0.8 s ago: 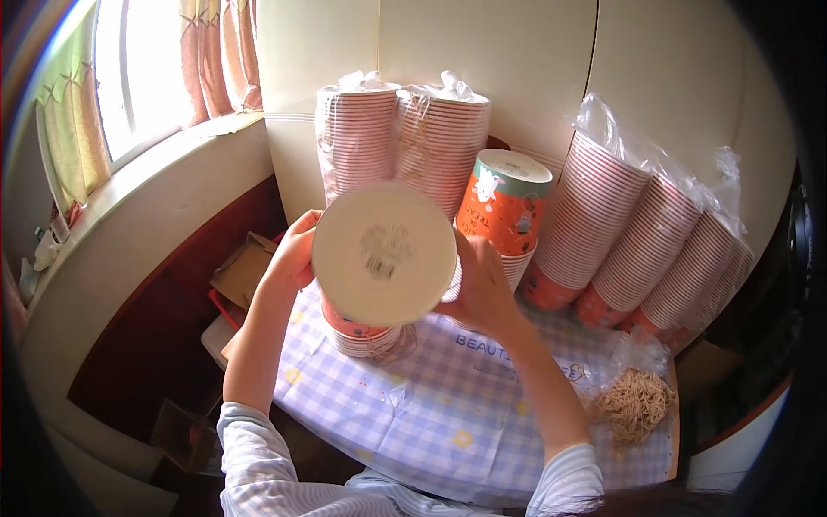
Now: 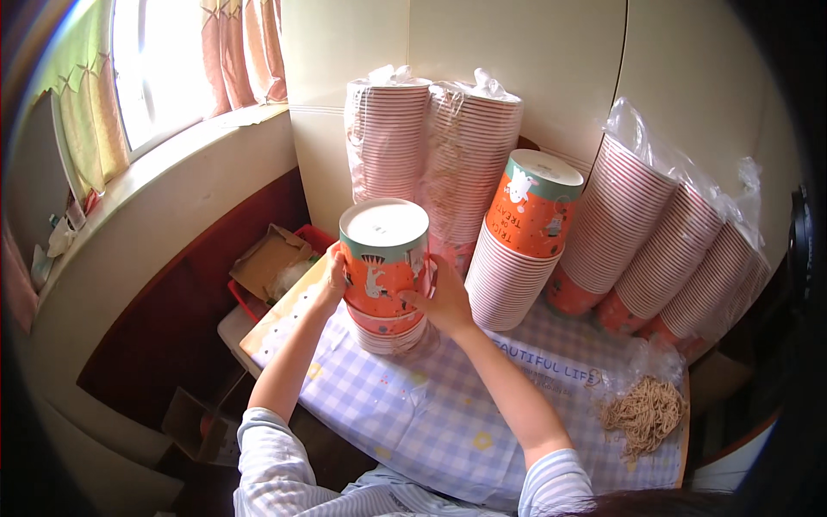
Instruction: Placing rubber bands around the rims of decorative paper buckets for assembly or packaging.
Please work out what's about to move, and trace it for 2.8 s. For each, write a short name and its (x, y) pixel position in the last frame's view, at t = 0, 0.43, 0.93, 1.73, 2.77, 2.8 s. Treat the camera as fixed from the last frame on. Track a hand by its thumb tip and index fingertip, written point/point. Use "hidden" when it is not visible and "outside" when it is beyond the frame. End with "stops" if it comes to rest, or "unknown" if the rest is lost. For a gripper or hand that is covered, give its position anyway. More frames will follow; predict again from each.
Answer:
orange and green paper bucket: (385, 258) (387, 268) (386, 271) stops
left hand: (336, 249)/(353, 242) (339, 257)/(352, 252) (337, 261)/(351, 256) (337, 266)/(349, 261) (371, 342)/(344, 292) (372, 343)/(345, 293)
right hand: (399, 294)/(429, 253) (395, 309)/(429, 271) (392, 312)/(428, 275) (390, 318)/(429, 284) (416, 337)/(417, 333) (416, 338)/(416, 333)

